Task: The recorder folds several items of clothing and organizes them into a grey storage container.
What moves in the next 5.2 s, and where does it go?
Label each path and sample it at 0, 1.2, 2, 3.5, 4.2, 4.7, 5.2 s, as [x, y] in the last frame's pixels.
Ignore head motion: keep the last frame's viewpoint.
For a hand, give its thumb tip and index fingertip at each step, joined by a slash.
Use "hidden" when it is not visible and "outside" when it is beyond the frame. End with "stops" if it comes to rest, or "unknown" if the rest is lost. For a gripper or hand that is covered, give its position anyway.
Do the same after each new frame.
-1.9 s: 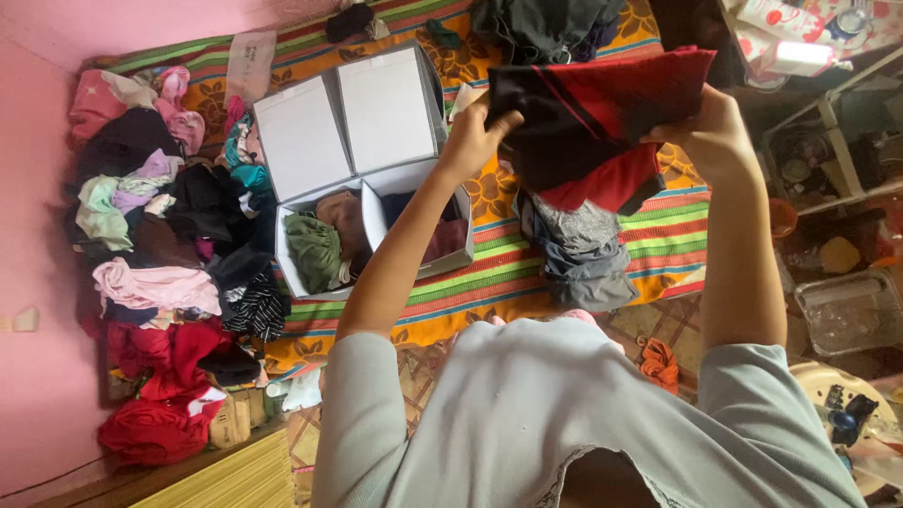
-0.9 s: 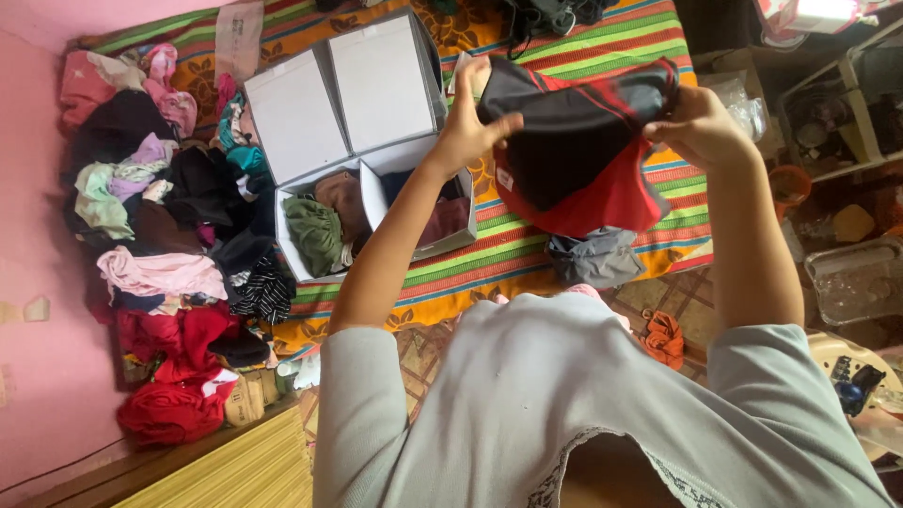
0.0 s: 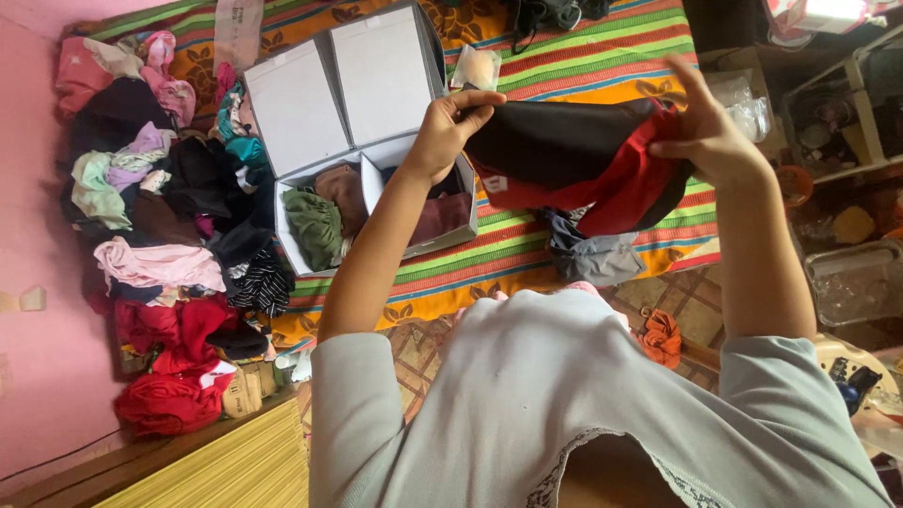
red and black garment: [581, 158] [569, 136] [528, 161] [537, 148] [551, 149] [550, 156] [547, 164]
left hand: [492, 112]/[500, 101] [576, 80]/[556, 61] [575, 51]/[582, 54] [474, 120]/[496, 124] [489, 118]/[487, 123] [468, 121]/[481, 121] [469, 136]/[489, 137]
right hand: [653, 150]/[672, 50] [633, 131]/[641, 105] [593, 162]/[530, 155] [580, 130]/[563, 117] [594, 137]/[572, 122] [604, 142]/[580, 122] [596, 145]/[571, 123]

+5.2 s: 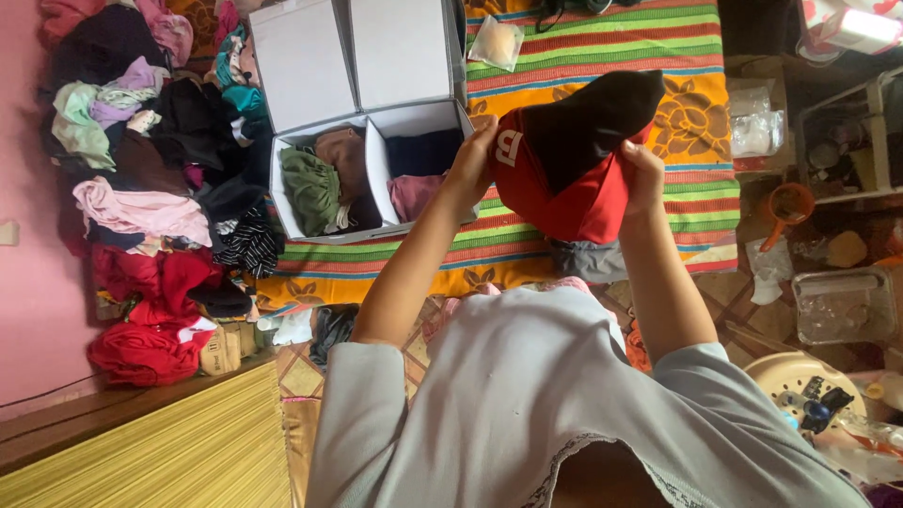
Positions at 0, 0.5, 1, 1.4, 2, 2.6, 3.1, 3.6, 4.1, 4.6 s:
red and black garment: [570, 158] [557, 160] [470, 151] [426, 166] [432, 163] [429, 155] [429, 169] [422, 186] stops
left hand: [494, 119]/[514, 122] [503, 132]/[531, 132] [414, 142]/[434, 133] [379, 164]/[390, 163] [400, 164]/[404, 163] [398, 151]/[379, 133] [426, 206]/[422, 180] [430, 179]/[424, 161] [493, 222]/[495, 217] [544, 216]/[541, 206]
right hand: [626, 145]/[603, 119] [593, 140]/[571, 120] [512, 134]/[494, 126] [451, 141]/[438, 142] [462, 149]/[456, 147] [462, 161]/[475, 150] [437, 188]/[444, 167] [436, 179]/[437, 167] [501, 211]/[502, 208] [596, 238]/[594, 234]

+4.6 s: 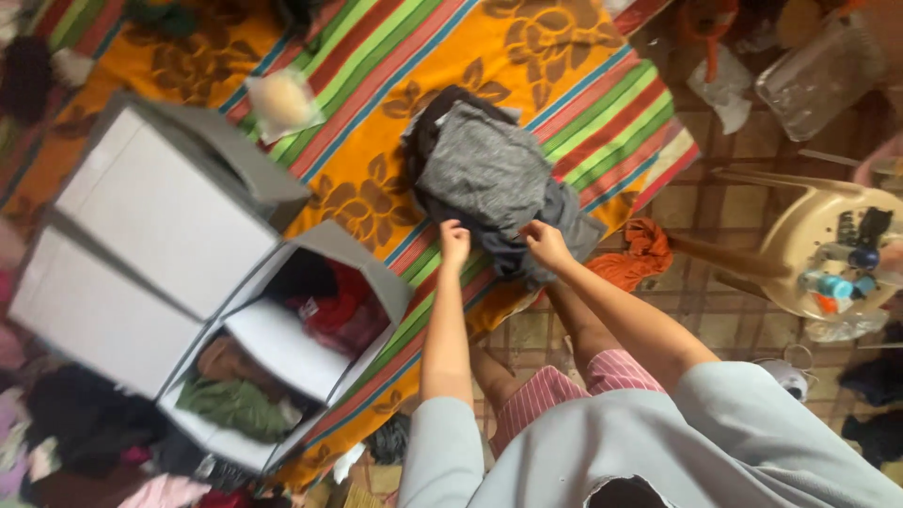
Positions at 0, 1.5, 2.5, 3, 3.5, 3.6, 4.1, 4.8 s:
heather grey garment: [487, 169] [542, 202] [554, 280] [631, 302] [593, 287] [583, 272] [597, 260] [528, 257]
left hand: [466, 225]/[457, 216] [528, 190]/[534, 184] [591, 301]/[583, 272] [662, 324]/[648, 306] [558, 270]/[535, 277] [552, 268]/[523, 275] [647, 341]/[594, 292] [502, 301]/[477, 272]
right hand: [528, 236]/[523, 229] [582, 226]/[574, 222] [600, 273]/[575, 243] [657, 276]/[599, 259] [701, 335]/[625, 300] [653, 316]/[598, 285] [622, 290]/[601, 240] [636, 314]/[578, 295]

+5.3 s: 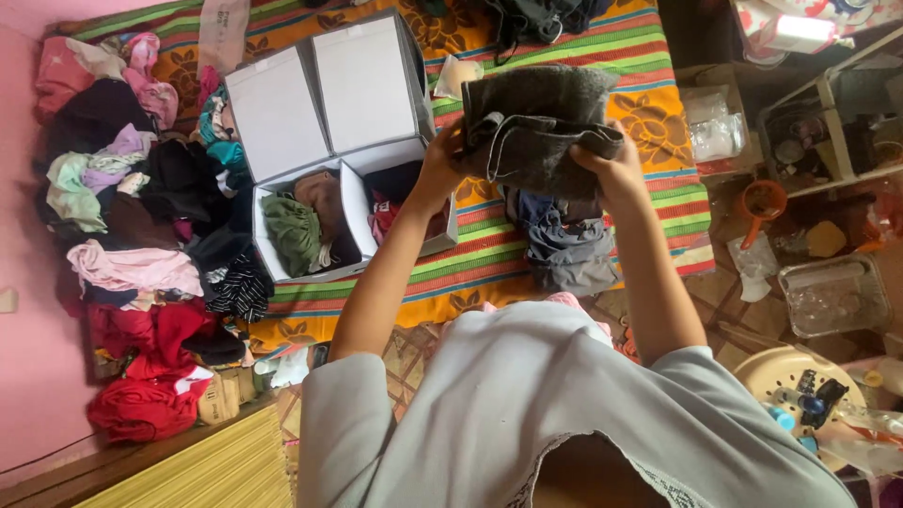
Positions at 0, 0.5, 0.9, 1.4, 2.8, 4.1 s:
heather grey garment: [536, 130] [562, 137] [557, 132] [542, 162] [363, 196] [379, 205]
left hand: [487, 154]/[477, 115] [502, 149]/[492, 152] [489, 136]/[470, 140] [486, 174]/[498, 165] [362, 237]/[358, 228] [419, 238]/[419, 239]
right hand: [573, 150]/[589, 130] [602, 146]/[638, 117] [596, 149]/[601, 128] [576, 157]/[604, 100] [413, 210]/[407, 197] [412, 220]/[409, 221]

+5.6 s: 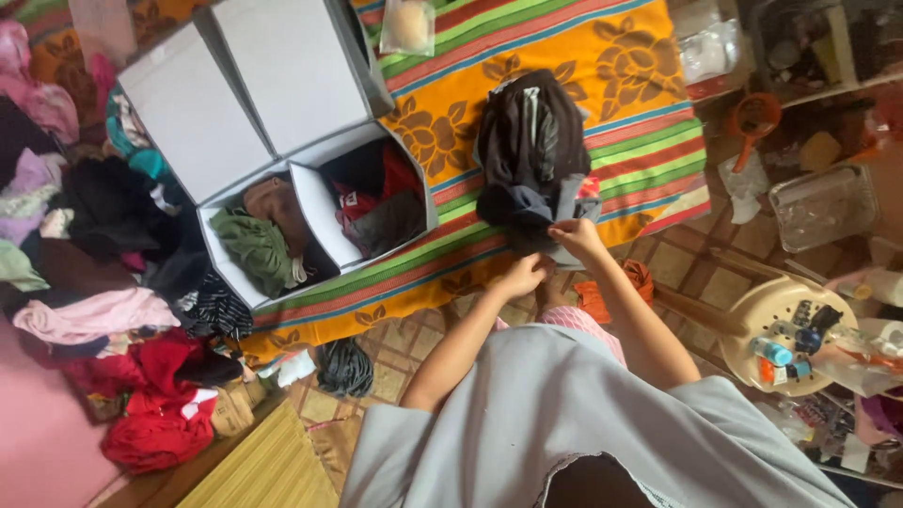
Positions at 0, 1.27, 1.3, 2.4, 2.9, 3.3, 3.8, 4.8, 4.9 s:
dark grey and navy garment: [547, 214] [519, 55] [515, 54] [553, 84] [605, 116] [625, 126] [627, 99] [572, 152] [570, 147]
left hand: [548, 269]/[555, 263] [464, 81]/[507, 70] [460, 79]/[505, 67] [472, 62]/[502, 70] [592, 175]/[580, 137] [595, 283]/[596, 195] [593, 257]/[595, 216] [465, 149]/[473, 142] [457, 121]/[474, 122]
right hand: [551, 230]/[551, 229] [655, 155]/[660, 130] [652, 154]/[657, 128] [678, 124]/[687, 94] [678, 140]/[692, 88] [807, 240]/[864, 142] [808, 165]/[845, 153] [840, 75]/[844, 57] [792, 63]/[785, 67]

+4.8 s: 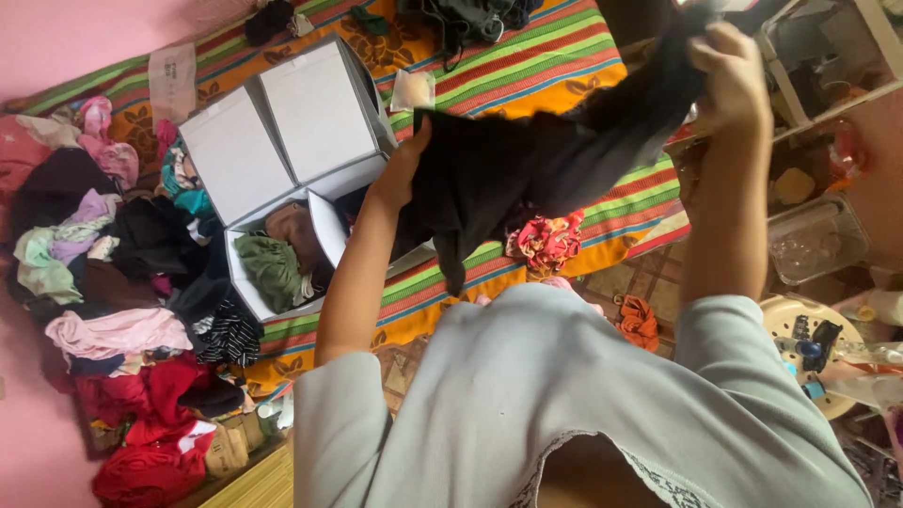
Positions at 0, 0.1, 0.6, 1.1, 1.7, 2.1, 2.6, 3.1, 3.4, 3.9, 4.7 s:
dark grey and navy garment: [536, 158] [536, 160] [501, 121] [522, 132] [535, 153] [506, 151] [526, 151] [516, 168] [521, 182] [536, 158] [523, 169]
left hand: [433, 125]/[445, 132] [430, 108]/[449, 123] [486, 92]/[524, 85] [490, 148]/[476, 137] [472, 91]/[495, 108] [466, 121]/[456, 86] [464, 152]/[454, 138] [420, 94]/[439, 96] [411, 115]/[434, 118] [451, 160]/[430, 124] [427, 124]/[428, 106]
right hand: [691, 39]/[689, 26] [665, 45]/[662, 49] [510, 118]/[509, 85] [556, 98]/[541, 73] [621, 58]/[588, 55] [564, 141]/[576, 69] [582, 116]/[586, 96] [600, 93]/[593, 95] [584, 140]/[576, 86] [585, 105]/[568, 86] [589, 87]/[578, 78]

